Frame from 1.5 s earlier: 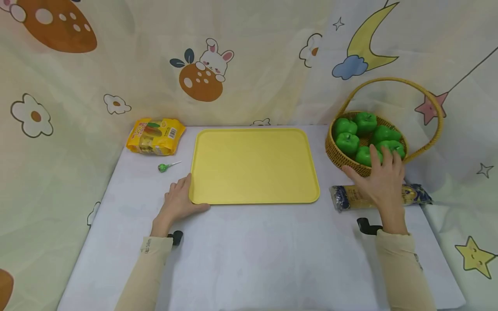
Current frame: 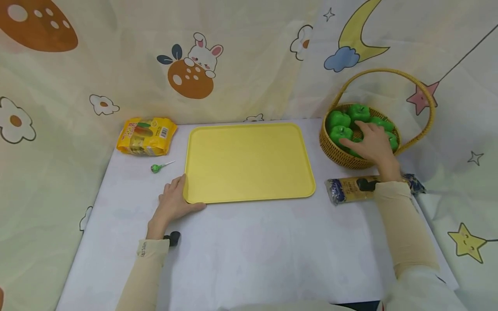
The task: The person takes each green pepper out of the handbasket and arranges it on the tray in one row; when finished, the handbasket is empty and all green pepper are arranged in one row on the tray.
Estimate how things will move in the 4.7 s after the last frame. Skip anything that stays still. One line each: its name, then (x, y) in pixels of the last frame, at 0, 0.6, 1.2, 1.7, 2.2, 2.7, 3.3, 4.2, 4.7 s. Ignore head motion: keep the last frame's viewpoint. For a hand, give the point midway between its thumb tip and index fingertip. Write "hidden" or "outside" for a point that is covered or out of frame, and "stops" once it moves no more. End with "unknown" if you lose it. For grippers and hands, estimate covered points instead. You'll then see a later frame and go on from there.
green bell pepper: (340, 136) (340, 136) (340, 135) (341, 133) (344, 123) (323, 119) (280, 133) (214, 146) (195, 148)
right hand: (353, 129) (343, 127) (338, 129) (340, 126) (345, 114) (322, 111) (276, 127) (208, 144) (189, 148)

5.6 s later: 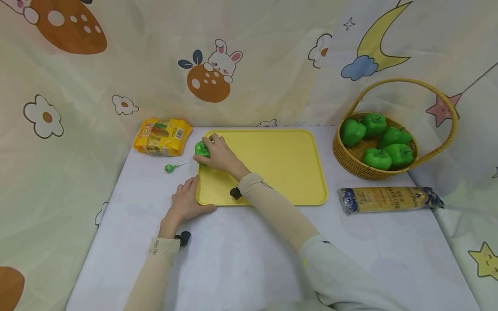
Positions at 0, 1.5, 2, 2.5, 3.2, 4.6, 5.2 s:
green bell pepper: (377, 159) (377, 159) (377, 159) (377, 159) (377, 157) (378, 152) (372, 138)
right hand: (198, 148) (253, 147) (311, 149) (365, 146) (383, 152) (384, 145) (374, 132)

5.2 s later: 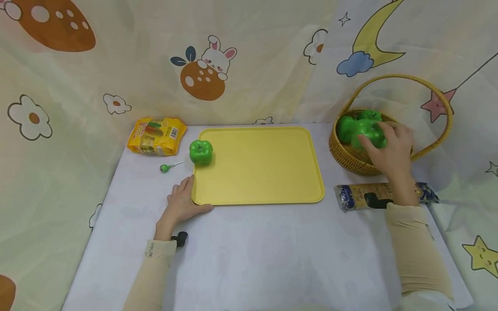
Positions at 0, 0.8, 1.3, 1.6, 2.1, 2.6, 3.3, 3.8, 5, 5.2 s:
green bell pepper: (368, 135) (297, 148) (270, 157) (261, 154) (246, 150) (235, 149) (228, 150) (223, 152) stops
right hand: (371, 129) (299, 147) (273, 155) (264, 150) (249, 149) (240, 147) (230, 147) (224, 149) (235, 145) (248, 142)

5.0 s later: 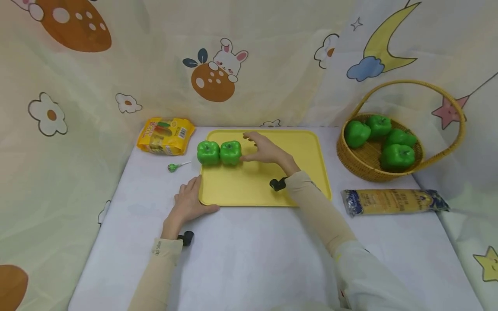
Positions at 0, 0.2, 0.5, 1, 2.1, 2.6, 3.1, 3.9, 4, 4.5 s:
green bell pepper: (357, 134) (357, 134) (357, 134) (357, 134) (356, 133) (357, 134) (359, 133) (340, 127) (332, 129) (294, 144)
right hand: (243, 146) (256, 143) (283, 140) (337, 122) (365, 117) (361, 123) (363, 123) (343, 120) (336, 123) (298, 142)

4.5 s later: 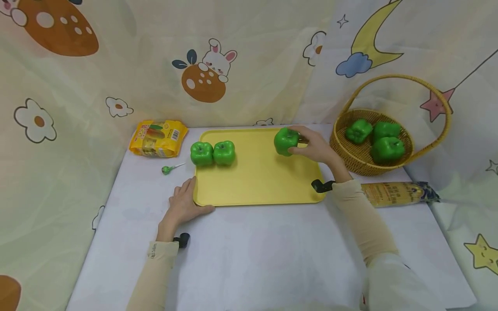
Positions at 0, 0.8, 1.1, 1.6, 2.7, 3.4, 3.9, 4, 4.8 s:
green bell pepper: (286, 142) (258, 153) (252, 152) (247, 153) stops
right hand: (290, 139) (263, 151) (256, 151) (251, 152) (250, 150) (266, 141) (289, 143) (294, 144) (327, 140)

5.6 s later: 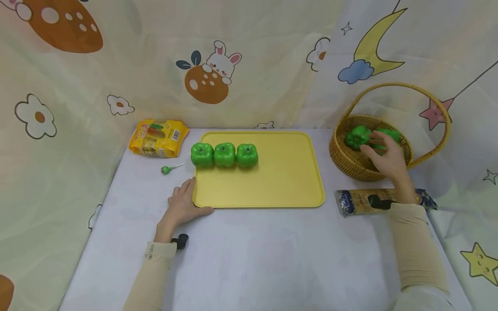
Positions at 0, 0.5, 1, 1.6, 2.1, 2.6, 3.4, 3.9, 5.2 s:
green bell pepper: (387, 154) (386, 156) (386, 156) (384, 156) (384, 156) (383, 154) (383, 153) (382, 144) (361, 135)
right hand: (371, 138) (387, 138) (390, 141) (389, 141) (387, 144) (385, 145) (383, 145) (383, 140) (361, 131)

